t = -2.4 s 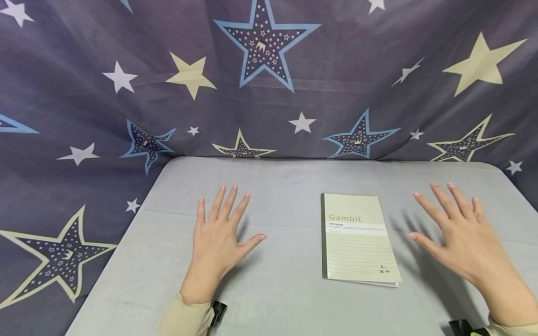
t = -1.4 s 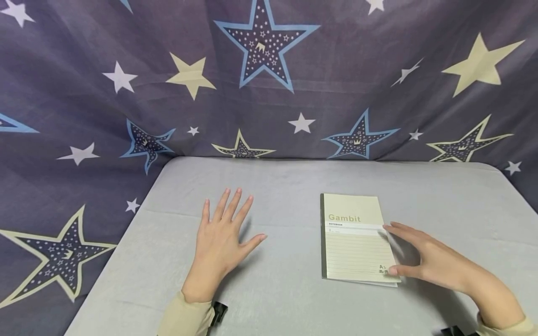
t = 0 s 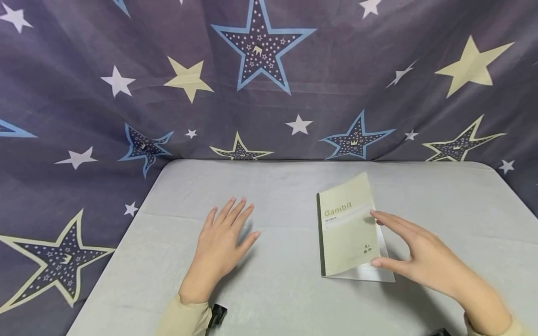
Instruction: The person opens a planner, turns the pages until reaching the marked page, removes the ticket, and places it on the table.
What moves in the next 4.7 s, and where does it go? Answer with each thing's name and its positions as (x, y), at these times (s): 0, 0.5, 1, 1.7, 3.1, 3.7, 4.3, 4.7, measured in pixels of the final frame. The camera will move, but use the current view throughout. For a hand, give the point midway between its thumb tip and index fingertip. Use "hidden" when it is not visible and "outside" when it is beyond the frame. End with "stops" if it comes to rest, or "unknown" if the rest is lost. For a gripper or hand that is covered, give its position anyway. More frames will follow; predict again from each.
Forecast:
pale green lined notebook: (350, 233) (342, 233) (323, 232) stops
left hand: (251, 219) (255, 221) (264, 230) (261, 250) (260, 251) (257, 250) (251, 238) (262, 250)
right hand: (364, 236) (312, 244) (303, 267) (355, 256) (364, 236) (315, 256) (307, 277) (317, 276)

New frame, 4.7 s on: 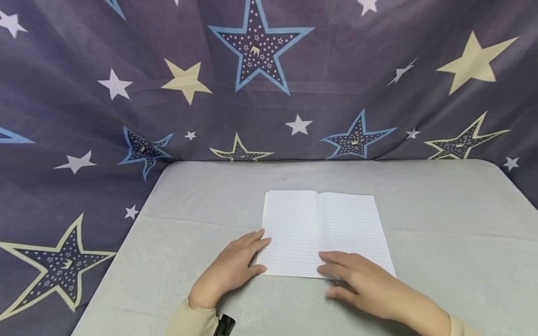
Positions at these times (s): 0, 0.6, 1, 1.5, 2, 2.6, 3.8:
right hand: (319, 278) (371, 262) (368, 259) (368, 238) (322, 261) (307, 289) (370, 261)

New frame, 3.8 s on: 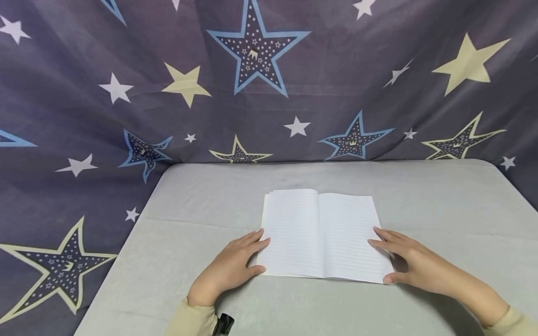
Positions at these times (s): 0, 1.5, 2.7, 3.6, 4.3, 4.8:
right hand: (369, 261) (314, 242) (341, 263) (370, 258) (358, 227) (317, 254)

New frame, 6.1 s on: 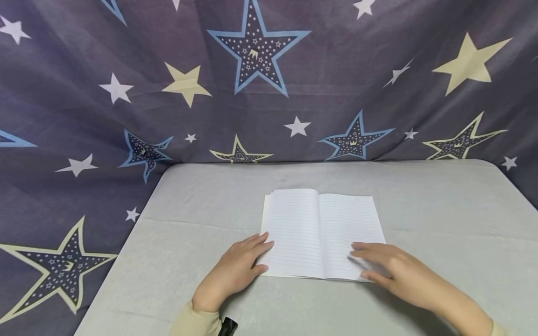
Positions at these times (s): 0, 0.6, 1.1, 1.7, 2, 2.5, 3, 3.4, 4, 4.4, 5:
right hand: (348, 263) (369, 263) (365, 257) (362, 233) (340, 235) (310, 272) (310, 283) (319, 280) (367, 262) stops

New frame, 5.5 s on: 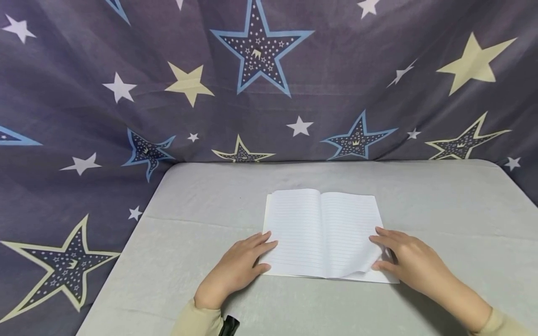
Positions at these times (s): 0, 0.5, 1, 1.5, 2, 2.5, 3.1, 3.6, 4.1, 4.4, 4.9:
left hand: (267, 253) (265, 252) (260, 249) (256, 243) (267, 252) unknown
right hand: (366, 250) (354, 230) (312, 261) (310, 278) (324, 269) (367, 256) (371, 260) (369, 245) (345, 236) (320, 253) (311, 282)

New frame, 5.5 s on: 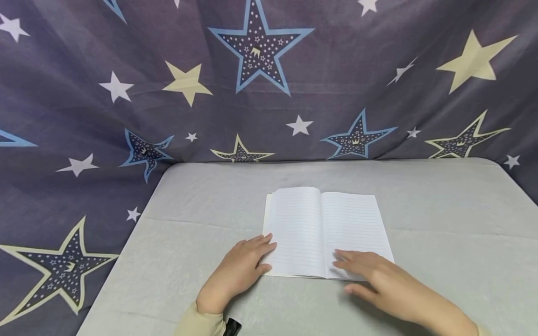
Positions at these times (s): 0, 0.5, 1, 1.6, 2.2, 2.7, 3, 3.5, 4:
right hand: (332, 276) (367, 263) (369, 261) (366, 244) (327, 254) (309, 289) (310, 297) (334, 278) (374, 263)

